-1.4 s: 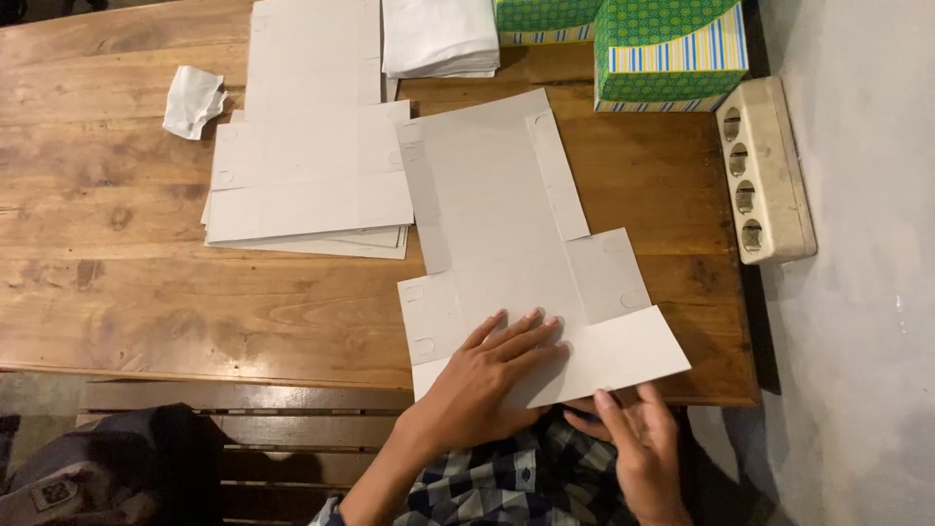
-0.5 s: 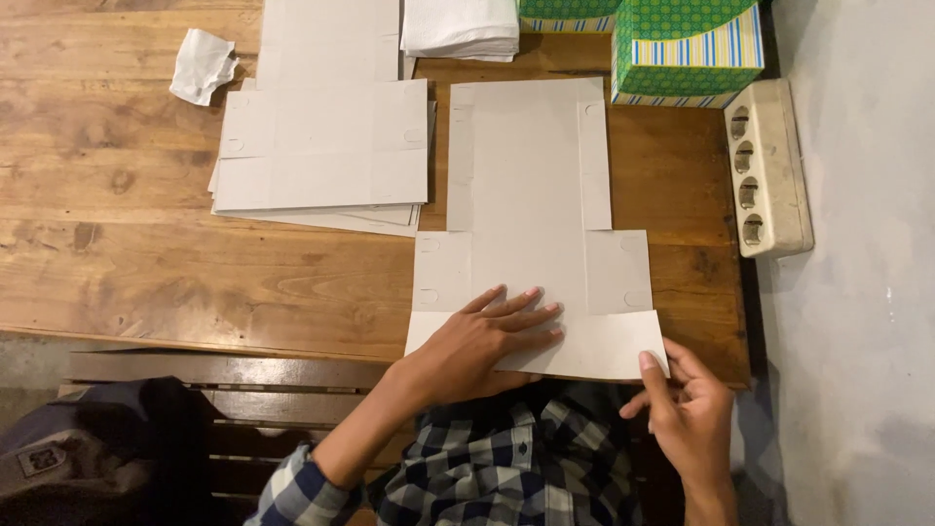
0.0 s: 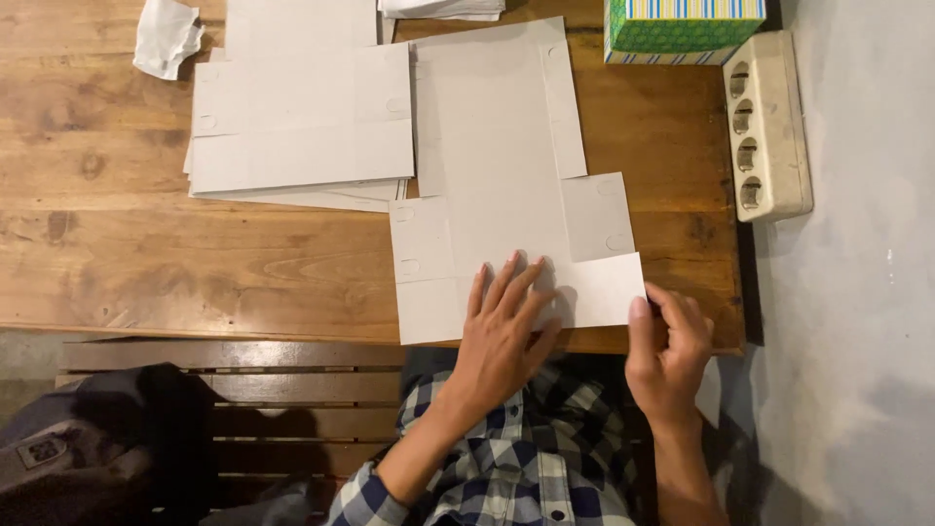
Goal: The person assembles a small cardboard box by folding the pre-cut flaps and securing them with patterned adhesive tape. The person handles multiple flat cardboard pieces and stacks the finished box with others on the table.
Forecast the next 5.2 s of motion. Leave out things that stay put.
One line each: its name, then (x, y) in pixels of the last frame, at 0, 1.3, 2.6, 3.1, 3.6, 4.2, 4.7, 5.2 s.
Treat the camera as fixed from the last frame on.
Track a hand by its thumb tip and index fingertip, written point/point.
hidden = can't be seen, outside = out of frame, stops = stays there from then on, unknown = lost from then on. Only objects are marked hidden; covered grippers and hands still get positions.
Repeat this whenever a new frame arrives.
left hand: (558, 325)/(555, 293) (541, 314)/(559, 275) (562, 315)/(572, 286) (564, 314)/(574, 286) (564, 310)/(571, 286) (561, 309)/(571, 285) (560, 314)/(567, 290) (559, 315)/(558, 286)
right hand: (637, 300)/(637, 286) (590, 311)/(584, 271) (575, 308)/(590, 254) (569, 279)/(591, 252) (574, 268)/(595, 254) (575, 305)/(593, 257) (575, 320)/(586, 274) (575, 279)/(593, 278)

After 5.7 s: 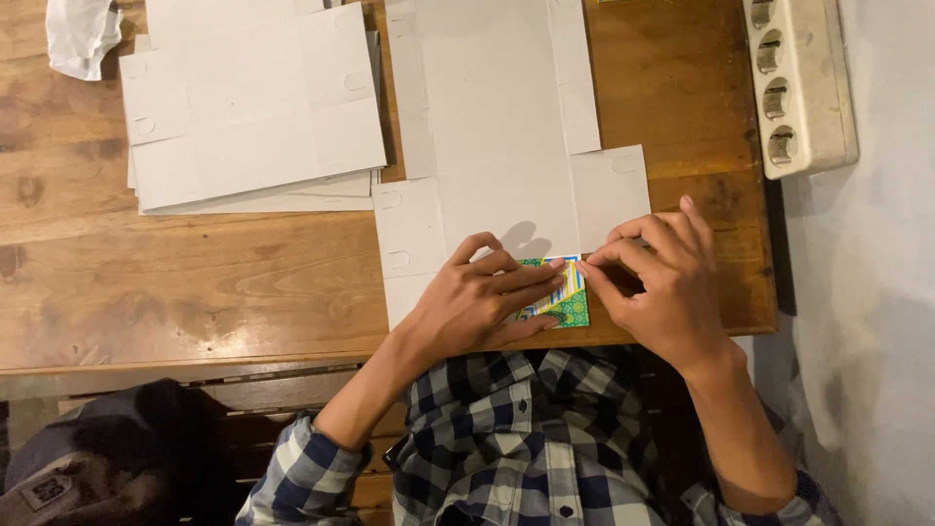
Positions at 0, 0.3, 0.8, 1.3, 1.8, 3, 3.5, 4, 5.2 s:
left hand: (563, 316)/(559, 282) (562, 317)/(558, 281) (560, 314)/(555, 282) (557, 313)/(555, 282) (443, 325)/(389, 267) (517, 357)/(500, 298) (496, 345)/(498, 312) (493, 349)/(490, 306) (454, 302)/(444, 278)
right hand: (584, 262)/(598, 266) (589, 286)/(599, 290) (593, 313)/(603, 319) (588, 295)/(599, 301) (565, 271)/(537, 280) (540, 275)/(524, 273) (522, 274)/(505, 259) (497, 289)/(486, 277) (491, 294)/(485, 275)

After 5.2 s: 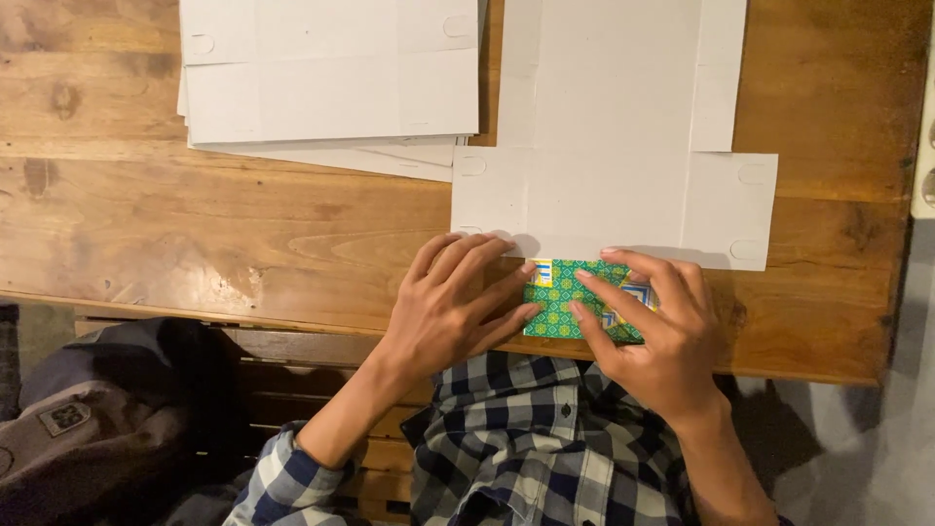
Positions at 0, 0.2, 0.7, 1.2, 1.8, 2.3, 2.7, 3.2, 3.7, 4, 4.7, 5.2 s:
white cardboard box blank with green patterned side: (614, 153) (616, 154) (614, 154) (614, 155) (611, 154) (610, 155) (616, 155) (622, 157) (636, 163) (651, 168) (683, 227) (655, 228)
left hand: (538, 301)/(531, 274) (536, 302)/(533, 270) (532, 300)/(519, 283) (530, 327)/(514, 280) (533, 334)/(514, 276) (528, 357)/(512, 281) (528, 277)/(524, 240) (532, 319)/(529, 248) (549, 365)/(559, 260) (545, 358)/(545, 272) (569, 461)/(521, 294) (548, 368)/(505, 275)
right hand: (578, 298)/(576, 277) (577, 298)/(579, 275) (576, 299)/(578, 278) (570, 294)/(583, 285) (533, 281)/(570, 274) (540, 323)/(564, 280) (537, 327)/(563, 282) (696, 260)/(663, 233) (636, 370)/(656, 275) (691, 391)/(734, 317) (813, 477)/(864, 319) (777, 346)/(814, 335)

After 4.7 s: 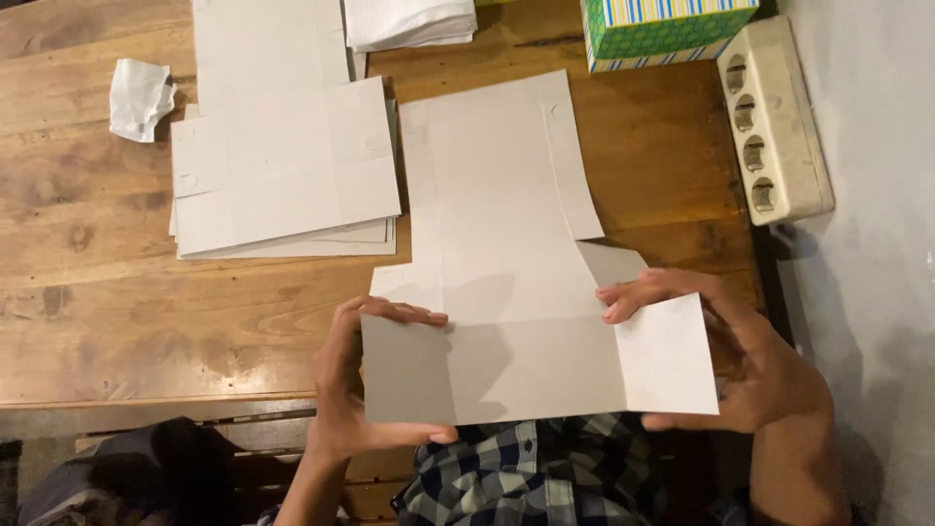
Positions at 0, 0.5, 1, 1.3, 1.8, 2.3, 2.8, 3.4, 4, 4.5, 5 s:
white cardboard box blank with green patterned side: (508, 251) (515, 258) (511, 246) (517, 241) (517, 241) (514, 240) (508, 239) (510, 233) stops
left hand: (454, 440)/(404, 317) (440, 373)/(415, 313) (440, 330)/(402, 334) (441, 333)/(420, 301) (490, 365)/(446, 265) (417, 334)/(419, 280) (415, 347)/(398, 317) (463, 317)/(440, 278) (587, 375)/(580, 311) (587, 392)/(568, 313) (558, 347)/(557, 304)
right hand: (655, 429)/(650, 296) (635, 336)/(659, 322) (629, 326)/(628, 306) (621, 325)/(632, 338) (618, 325)/(625, 316) (617, 323)/(621, 309) (616, 320)/(622, 302) (610, 314)/(617, 306) (665, 314)/(631, 326) (586, 337)/(580, 315) (575, 336)/(572, 317)

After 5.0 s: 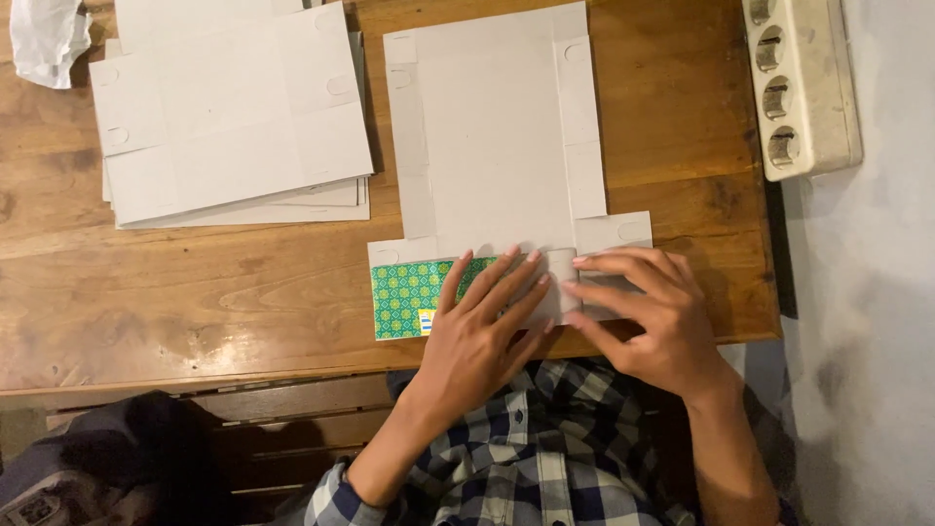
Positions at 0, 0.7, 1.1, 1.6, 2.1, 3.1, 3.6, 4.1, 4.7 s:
white cardboard box blank with green patterned side: (500, 190) (502, 189) (500, 188) (501, 189) (499, 188) (491, 191) (486, 191) stops
left hand: (551, 323)/(551, 277) (554, 322)/(552, 285) (551, 320)/(551, 281) (549, 320)/(550, 283) (553, 320)/(546, 281) (489, 326)/(499, 287) (439, 340)/(390, 269) (410, 316)/(381, 257) (437, 353)/(453, 316)
right hand: (570, 310)/(566, 290) (575, 252)/(606, 247) (574, 273)/(597, 247) (573, 313)/(584, 254) (574, 304)/(584, 260) (579, 312)/(519, 269) (462, 350)/(439, 293) (458, 351)/(432, 297) (465, 357)/(494, 268)

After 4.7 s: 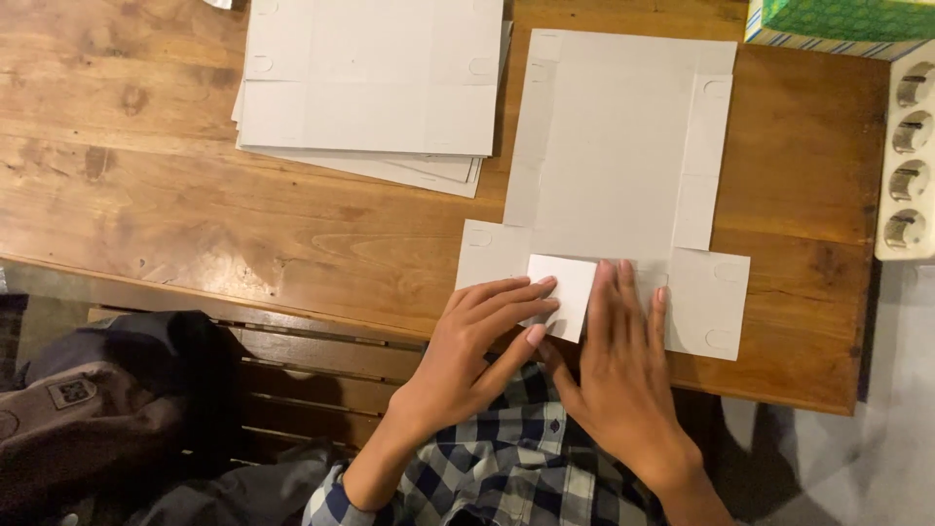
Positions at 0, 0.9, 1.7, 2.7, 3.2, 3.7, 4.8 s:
left hand: (540, 334)/(559, 304) (528, 279)/(524, 265) (538, 281)/(518, 255) (525, 268)/(516, 243) (537, 261)/(521, 229) (539, 310)/(525, 245) (533, 286)/(530, 226)
right hand: (542, 349)/(602, 270) (523, 365)/(567, 274) (522, 361)/(565, 271) (522, 363)/(531, 287) (523, 362)/(532, 286) (523, 363)/(584, 271) (520, 364)/(554, 281)

